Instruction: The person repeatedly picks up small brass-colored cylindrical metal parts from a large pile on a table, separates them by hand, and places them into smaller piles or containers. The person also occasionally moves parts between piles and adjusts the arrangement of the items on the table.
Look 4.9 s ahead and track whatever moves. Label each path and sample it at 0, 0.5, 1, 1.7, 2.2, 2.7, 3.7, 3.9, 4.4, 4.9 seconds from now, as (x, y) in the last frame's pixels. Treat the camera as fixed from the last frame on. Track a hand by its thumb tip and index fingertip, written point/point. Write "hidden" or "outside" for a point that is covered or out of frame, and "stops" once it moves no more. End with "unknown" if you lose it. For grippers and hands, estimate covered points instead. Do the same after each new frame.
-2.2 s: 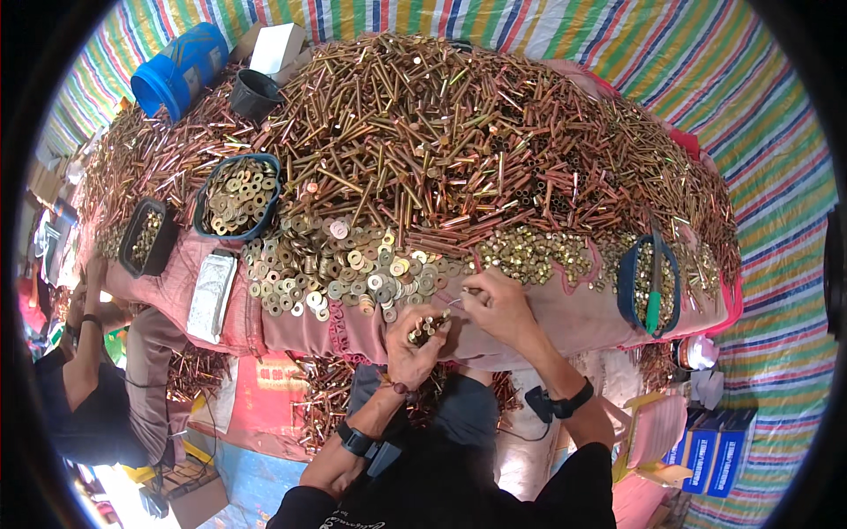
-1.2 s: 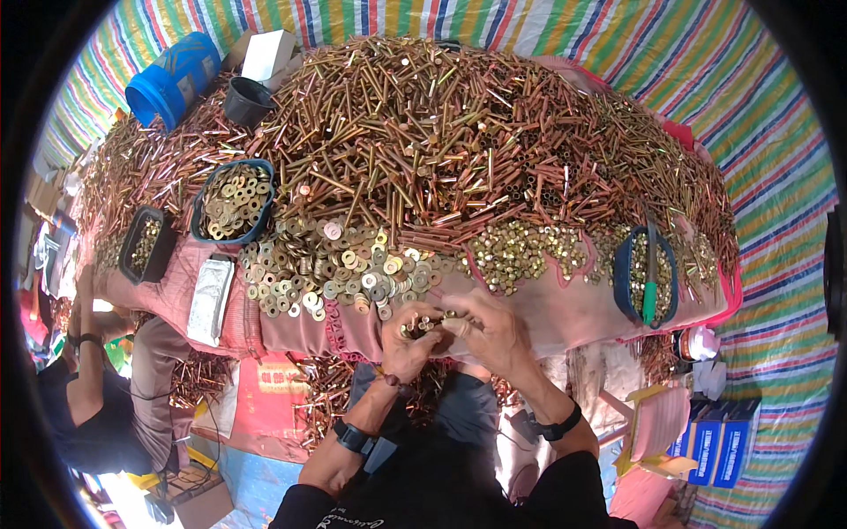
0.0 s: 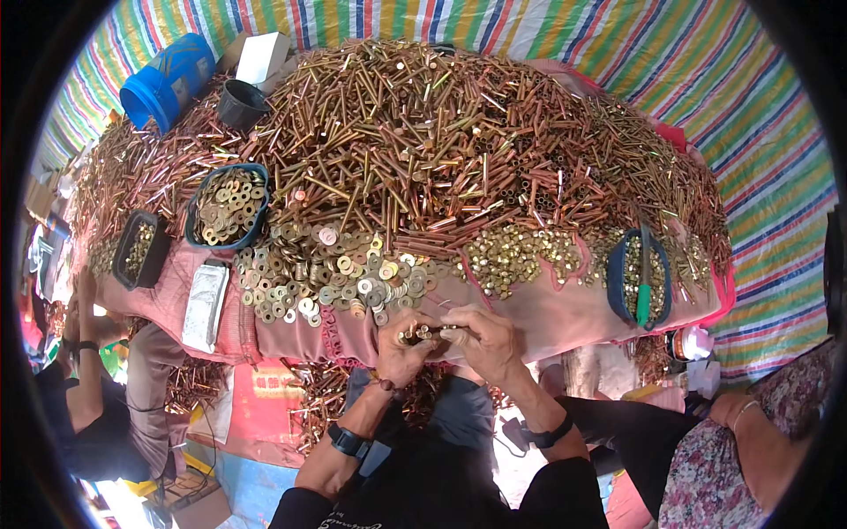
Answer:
copper-colored metal sleeve: hidden hidden hidden hidden (439, 251) (451, 303) (429, 321) stops
right hand: (441, 333)/(449, 317) (448, 279)/(451, 266) (447, 275)/(453, 273) (446, 292)/(450, 285) (453, 260)/(456, 246) (466, 286)/(468, 282) (467, 290)/(470, 277) (466, 281)/(467, 274) (453, 290)/(462, 282) (445, 315)/(442, 304)

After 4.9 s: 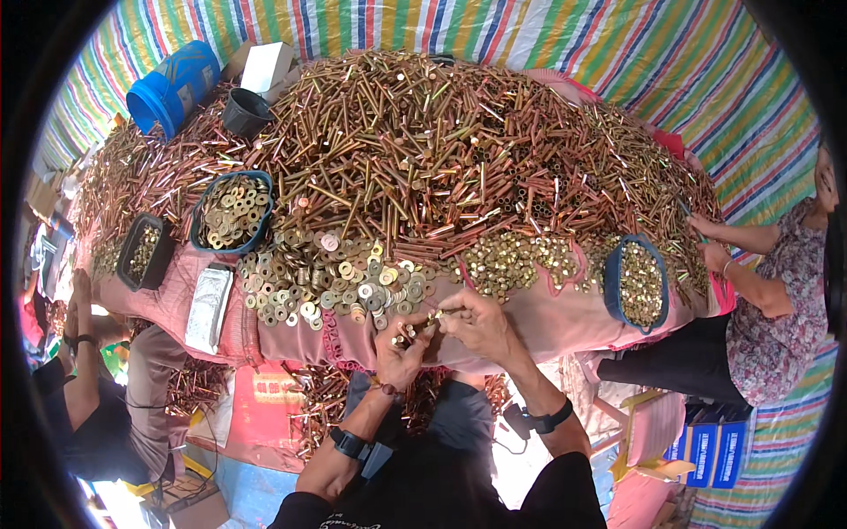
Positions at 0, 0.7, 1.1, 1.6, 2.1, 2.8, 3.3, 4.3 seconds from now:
copper-colored metal sleeve: (425, 323) (427, 323) (427, 328) (441, 324) (446, 326) hidden hidden hidden
right hand: (443, 319)/(441, 309) (442, 318)/(435, 305) (437, 322)/(436, 310) (433, 326)/(441, 312) (428, 332)/(443, 317) (440, 298)/(442, 285) (446, 293)/(443, 294) (436, 268)/(439, 256)

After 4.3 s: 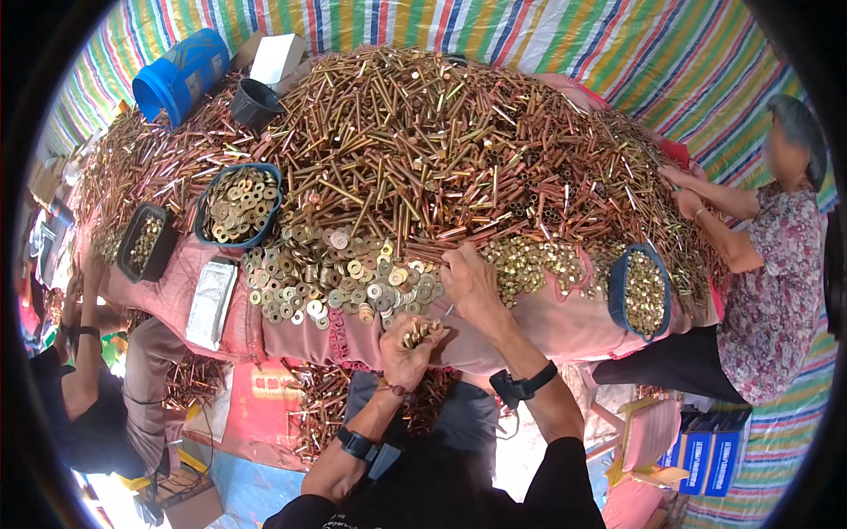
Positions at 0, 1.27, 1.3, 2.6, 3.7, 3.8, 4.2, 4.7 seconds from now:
copper-colored metal sleeve: (443, 257) hidden hidden (437, 324) (441, 327) (447, 328) (448, 329) hidden
right hand: (445, 269)/(448, 258) (439, 318)/(441, 302) (436, 318)/(438, 303) (451, 321)/(445, 305) (441, 331)/(449, 320) (437, 334)/(449, 320) (436, 336)/(450, 322) (444, 348)/(449, 351)

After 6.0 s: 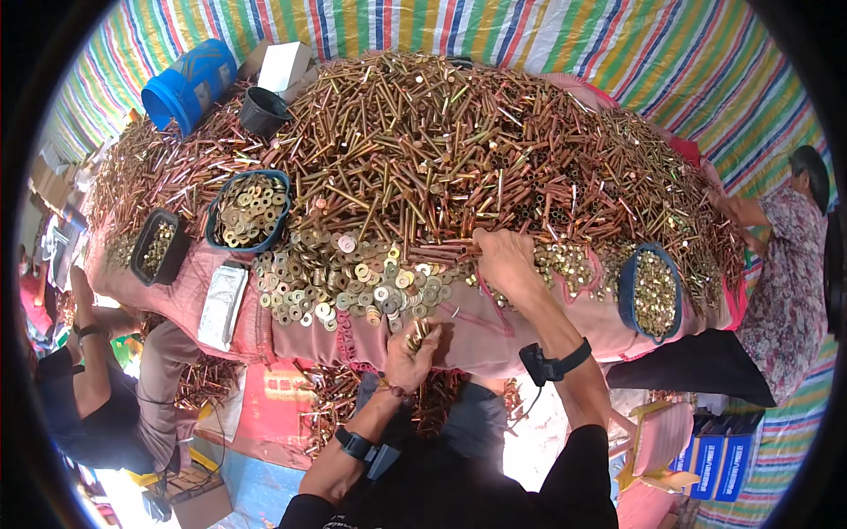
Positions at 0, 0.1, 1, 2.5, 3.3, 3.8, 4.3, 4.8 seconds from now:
handful of copper-colored sleeves: (466, 247) (454, 248) (431, 258) stops
copper-colored metal sleeve: hidden hidden hidden (412, 287) (484, 312) (468, 307) (453, 302) (464, 308)
left hand: (433, 333)/(439, 323) (433, 333)/(439, 323) (431, 329)/(433, 325) (421, 329)/(408, 307) (430, 330)/(426, 322) (431, 332)/(427, 321) (432, 333)/(430, 323) (437, 336)/(429, 330)
right hand: (488, 252)/(483, 246) (471, 252)/(470, 248) (487, 264)/(497, 268) (417, 305)/(417, 299) (467, 312)/(472, 305) (429, 290)/(433, 280) (442, 311)/(448, 296) (446, 317)/(449, 322)

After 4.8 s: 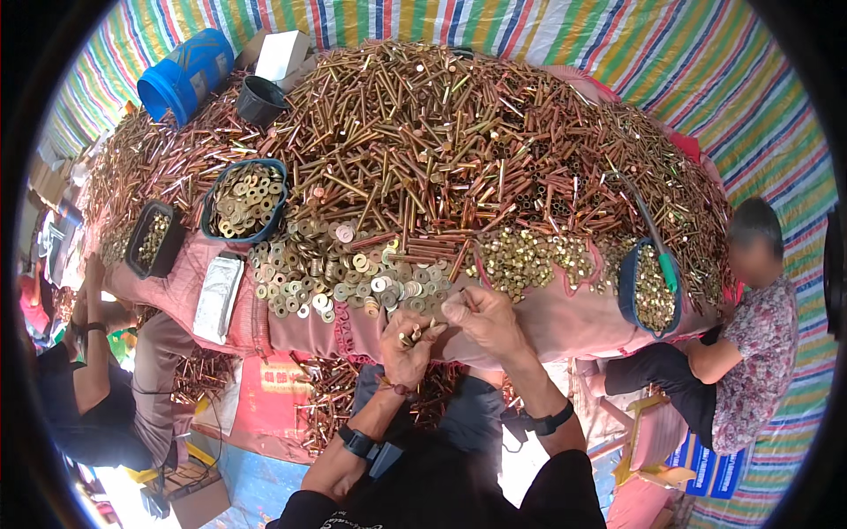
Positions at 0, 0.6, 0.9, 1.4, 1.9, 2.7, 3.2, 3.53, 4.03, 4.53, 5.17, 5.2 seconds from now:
copper-colored metal sleeve: (464, 300) (481, 310) (468, 299) (431, 325) (425, 321) (431, 321) stops
right hand: (445, 308)/(448, 314) (478, 290)/(464, 282) (470, 290)/(471, 270) (433, 314)/(437, 292) (472, 277)/(477, 272) (444, 314)/(440, 301) (445, 317)/(437, 302) (447, 318)/(442, 301) (438, 321)/(441, 307) stops

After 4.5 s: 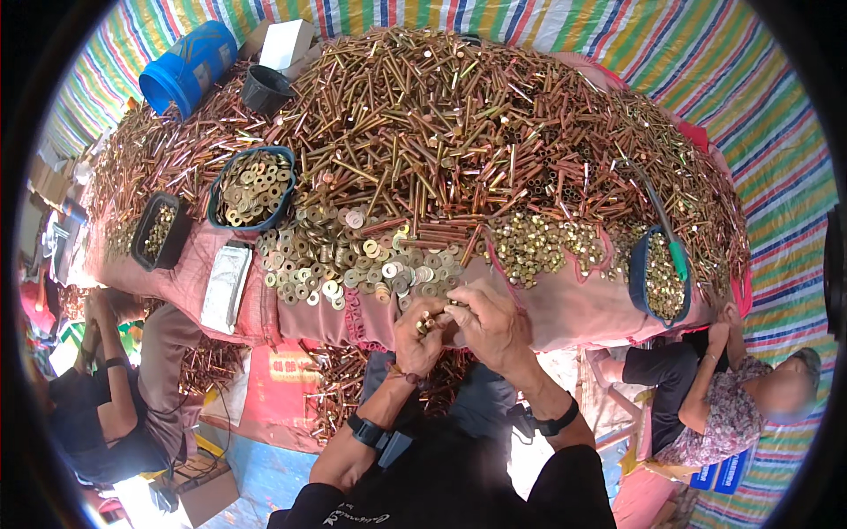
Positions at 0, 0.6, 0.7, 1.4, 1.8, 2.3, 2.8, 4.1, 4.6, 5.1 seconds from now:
left hand: (446, 315)/(445, 307) (446, 314)/(444, 307) (446, 314)/(443, 307) (443, 317)/(443, 308) (443, 318)/(446, 307) (441, 318)/(445, 308) (442, 317)/(443, 309) (442, 310)/(443, 290) (448, 318)/(453, 300) (441, 314)/(437, 279)
right hand: (453, 306)/(453, 294) (452, 308)/(454, 295) (451, 309)/(455, 296) (451, 310)/(450, 296) (443, 313)/(458, 303) (442, 319)/(457, 296) (444, 319)/(454, 305) (450, 282)/(455, 271) (448, 301)/(447, 304) (466, 250)/(478, 242)

